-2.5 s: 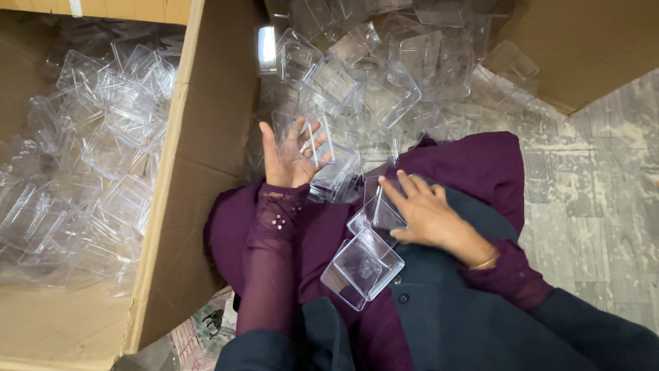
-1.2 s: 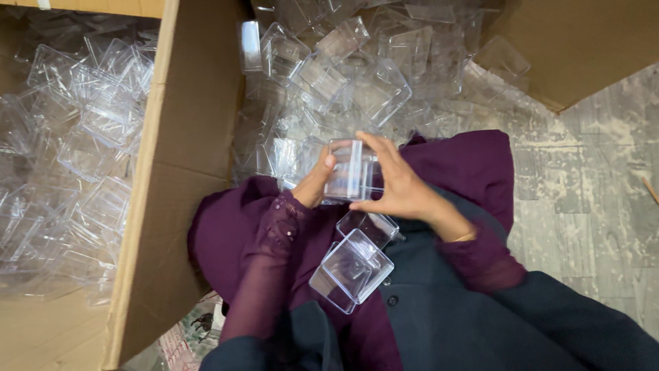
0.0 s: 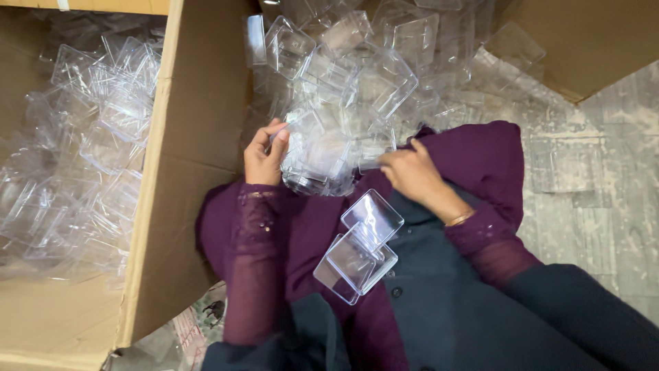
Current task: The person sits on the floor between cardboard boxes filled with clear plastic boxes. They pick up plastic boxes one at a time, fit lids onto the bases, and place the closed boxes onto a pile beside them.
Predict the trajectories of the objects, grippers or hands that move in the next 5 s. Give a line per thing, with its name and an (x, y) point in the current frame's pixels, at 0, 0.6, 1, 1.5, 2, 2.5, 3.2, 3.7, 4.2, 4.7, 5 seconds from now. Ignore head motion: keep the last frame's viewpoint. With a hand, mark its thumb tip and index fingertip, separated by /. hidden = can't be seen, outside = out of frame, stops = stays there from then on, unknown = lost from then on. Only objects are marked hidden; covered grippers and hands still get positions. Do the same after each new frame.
clear plastic box base: (301, 139) (313, 151) (308, 150) (310, 154) (312, 154) (327, 154) (598, 149) (591, 158) (584, 159) (576, 161) (576, 161)
clear plastic lid: (369, 155) (339, 140) (324, 144) (328, 153) (330, 153) (346, 153) (613, 147) (606, 156) (598, 158) (590, 161) (590, 161)
left hand: (284, 133)/(285, 126) (297, 134)/(310, 118) (291, 127)/(314, 120) (301, 130)/(318, 122) (302, 131)/(319, 121) (311, 129)/(331, 121) (316, 133)/(322, 127) (317, 136)/(321, 130) (315, 131)/(320, 126) (304, 119)/(326, 115) (243, 114)/(277, 94)
right hand: (383, 172)/(378, 159) (343, 154)/(339, 116) (331, 183)/(331, 104) (326, 186)/(323, 107) (327, 191)/(322, 114) (342, 185)/(355, 114) (569, 152)/(645, 126) (564, 164)/(626, 143) (507, 127)/(509, 108) (426, 128)/(429, 129) (335, 199)/(336, 152)

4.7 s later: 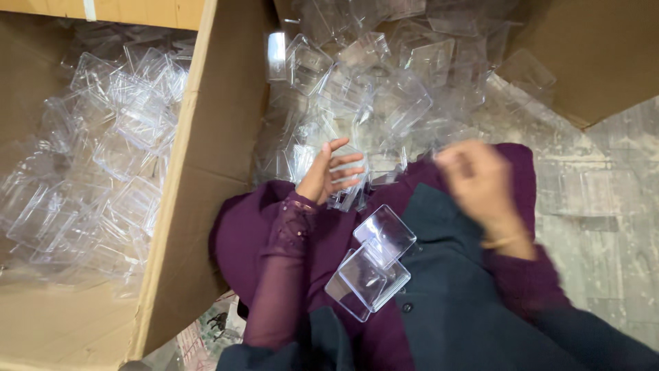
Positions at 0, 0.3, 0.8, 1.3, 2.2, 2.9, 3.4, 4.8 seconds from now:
clear plastic box base: hidden (305, 151) (299, 155) (335, 167) (341, 177) (354, 181) (630, 190) (614, 190)
clear plastic lid: (374, 275) (374, 275) (376, 267) (377, 146) (365, 178) (379, 184) (651, 190) (628, 191)
left hand: (326, 144)/(345, 139) (269, 139)/(300, 118) (265, 140)/(300, 122) (301, 142)/(333, 137) (324, 151)/(352, 148) (319, 159)/(345, 141) (284, 141)/(298, 135) (320, 142)/(332, 125)
right hand: (447, 158)/(449, 159) (355, 224)/(358, 178) (376, 256)/(363, 233) (395, 164)/(390, 133) (355, 219)/(360, 136) (370, 219)/(377, 143) (592, 198)/outside (455, 141)/(457, 140)

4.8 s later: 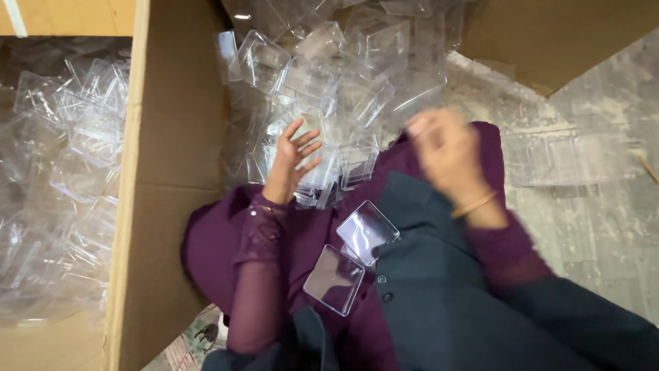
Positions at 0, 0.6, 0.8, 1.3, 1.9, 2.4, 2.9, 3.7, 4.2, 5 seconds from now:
clear plastic box base: (420, 95) (237, 149) (285, 159) (306, 168) (306, 170) (342, 163) (621, 155) (613, 156) stops
clear plastic lid: hidden (321, 161) (342, 138) (332, 157) (328, 168) (367, 163) (639, 152) (632, 153) stops
clear plastic box base: hidden hidden hidden hidden hidden hidden hidden hidden (532, 89) (271, 152)
left hand: (286, 145)/(298, 125) (207, 155)/(219, 130) (247, 146)/(276, 127) (275, 143)/(308, 133) (291, 148)/(323, 141) (289, 146)/(310, 135) (264, 145)/(285, 139) (267, 143)/(288, 138) (274, 144)/(295, 136) (267, 158)/(254, 127)
right hand: (418, 130)/(420, 128) (339, 161)/(332, 148) (361, 127)/(351, 108) (334, 196)/(327, 124) (327, 211)/(312, 132) (359, 199)/(369, 121) (593, 166)/(649, 138) (489, 94)/(504, 56) (514, 80)/(523, 71) (346, 184)/(346, 169)

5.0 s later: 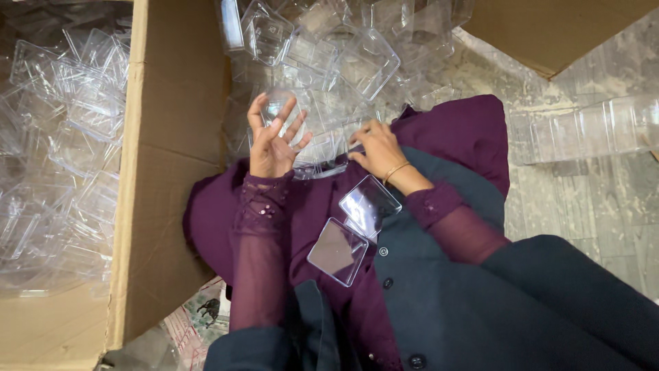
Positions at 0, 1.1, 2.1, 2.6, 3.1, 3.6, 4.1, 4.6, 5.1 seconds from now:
clear plastic box base: (280, 118) (325, 151) (643, 121) (651, 119) stops
clear plastic lid: (348, 144) (351, 150) outside outside outside outside hidden hidden hidden
clear plastic box base: hidden hidden hidden hidden hidden (402, 10) (266, 106) (316, 137) (324, 138)
clear plastic lid: hidden hidden hidden hidden hidden hidden (312, 130) (357, 85) (346, 136)
left hand: (277, 123)/(263, 94) (316, 130)/(335, 123) (300, 124)/(301, 112) (294, 122)/(300, 115) (293, 120)/(302, 115) (304, 117)/(312, 110) (263, 116)/(246, 94) (289, 114)/(309, 104) (307, 117)/(330, 110)
right hand: (353, 159)/(353, 144) (342, 187)/(337, 109) (620, 131)/outside (621, 130)/outside (409, 98)/(427, 66) (412, 87)/(434, 54) (327, 140)/(311, 122) (367, 100)/(368, 80) (340, 173)/(341, 88)

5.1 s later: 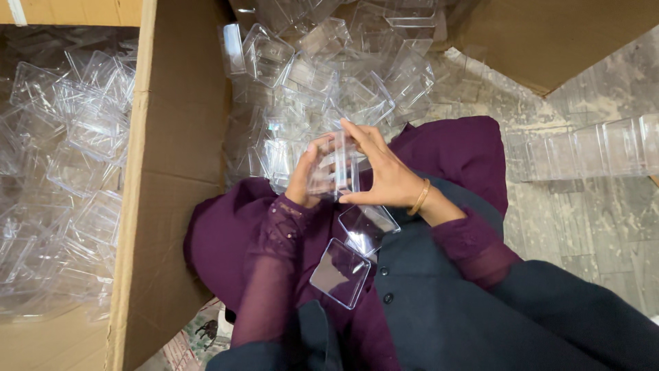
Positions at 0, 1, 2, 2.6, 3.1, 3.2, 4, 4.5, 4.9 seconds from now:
clear plastic box base: (327, 165) outside outside stops
clear plastic lid: (349, 163) outside hidden hidden hidden hidden hidden hidden hidden
clear plastic box base: hidden hidden (475, 54) (300, 153) (328, 165) (330, 163) (329, 166) (336, 173) outside
clear plastic lid: hidden hidden hidden (356, 154) (353, 162) (357, 159) (352, 166) (359, 173) outside
left hand: (310, 144)/(332, 135) (293, 144)/(302, 137) (315, 140)/(320, 129) (268, 137)/(289, 124) (303, 140)/(335, 138) (307, 140)/(335, 138) (315, 143)/(342, 140) (320, 149)/(349, 144) (286, 143)/(298, 135)
right hand: (345, 201)/(345, 119) outside (471, 71)/(481, 50) (359, 160)/(353, 159) (351, 193)/(348, 141) (354, 193)/(353, 122) (343, 204)/(342, 127) (347, 211)/(348, 133) outside

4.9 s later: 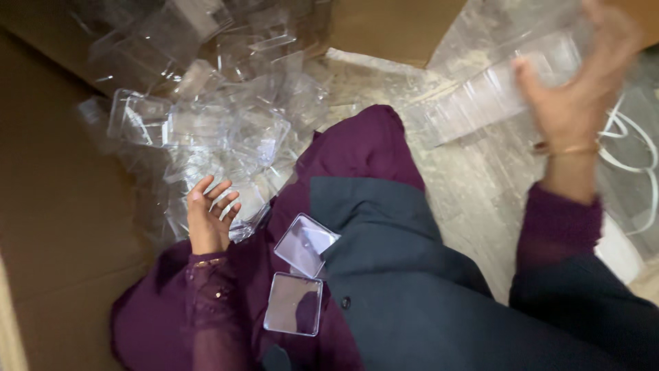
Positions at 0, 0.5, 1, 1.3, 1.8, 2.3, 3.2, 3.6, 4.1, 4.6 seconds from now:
clear plastic box base: (432, 122) (432, 122) (432, 122) (431, 107) (448, 48) hidden hidden hidden hidden hidden
clear plastic box base: (453, 113) (453, 113) (453, 113) (452, 100) (463, 36) hidden hidden hidden hidden hidden
clear plastic box base: (476, 103) (476, 103) (476, 103) (475, 91) (479, 21) hidden hidden hidden hidden hidden
clear plastic box base: (501, 90) (501, 90) (501, 90) (502, 80) (498, 4) hidden hidden hidden hidden hidden
clear plastic box base: (528, 75) (528, 75) (528, 75) (530, 67) outside hidden hidden hidden hidden hidden
clear plastic box base: (556, 59) (556, 59) (556, 59) (562, 44) outside hidden hidden hidden hidden hidden
clear plastic box base: (556, 36) (576, 40) (589, 46) (597, 29) hidden hidden hidden hidden hidden hidden
clear plastic lid: (577, 28) (595, 32) (608, 39) (613, 20) hidden hidden hidden hidden hidden hidden
clear square plastic lid: (306, 244) (306, 244) (306, 244) (306, 244) (306, 244) (306, 244) (314, 235) (290, 177) (272, 180) hidden
clear square plastic lid: hidden hidden hidden hidden (323, 241) (323, 241) (323, 241) (323, 241) (323, 241) (321, 213)
left hand: (195, 192)/(209, 177) (208, 189)/(227, 179) (210, 189)/(226, 182) (216, 189)/(231, 184) (224, 183)/(236, 181) (228, 185)/(234, 179) (245, 222)/(238, 194) (235, 218)/(228, 189) (219, 196)/(180, 180) (198, 132)/(194, 97)
right hand: (527, 79)/(582, 22) (555, 60)/(596, 22) (446, 140)/(486, 124) (438, 120)/(473, 108) (453, 47)/(481, 32) (458, 18)/(472, 8) (318, 239)/(297, 226) (291, 160)/(287, 154) (284, 186)/(272, 157) (315, 204)/(303, 197)

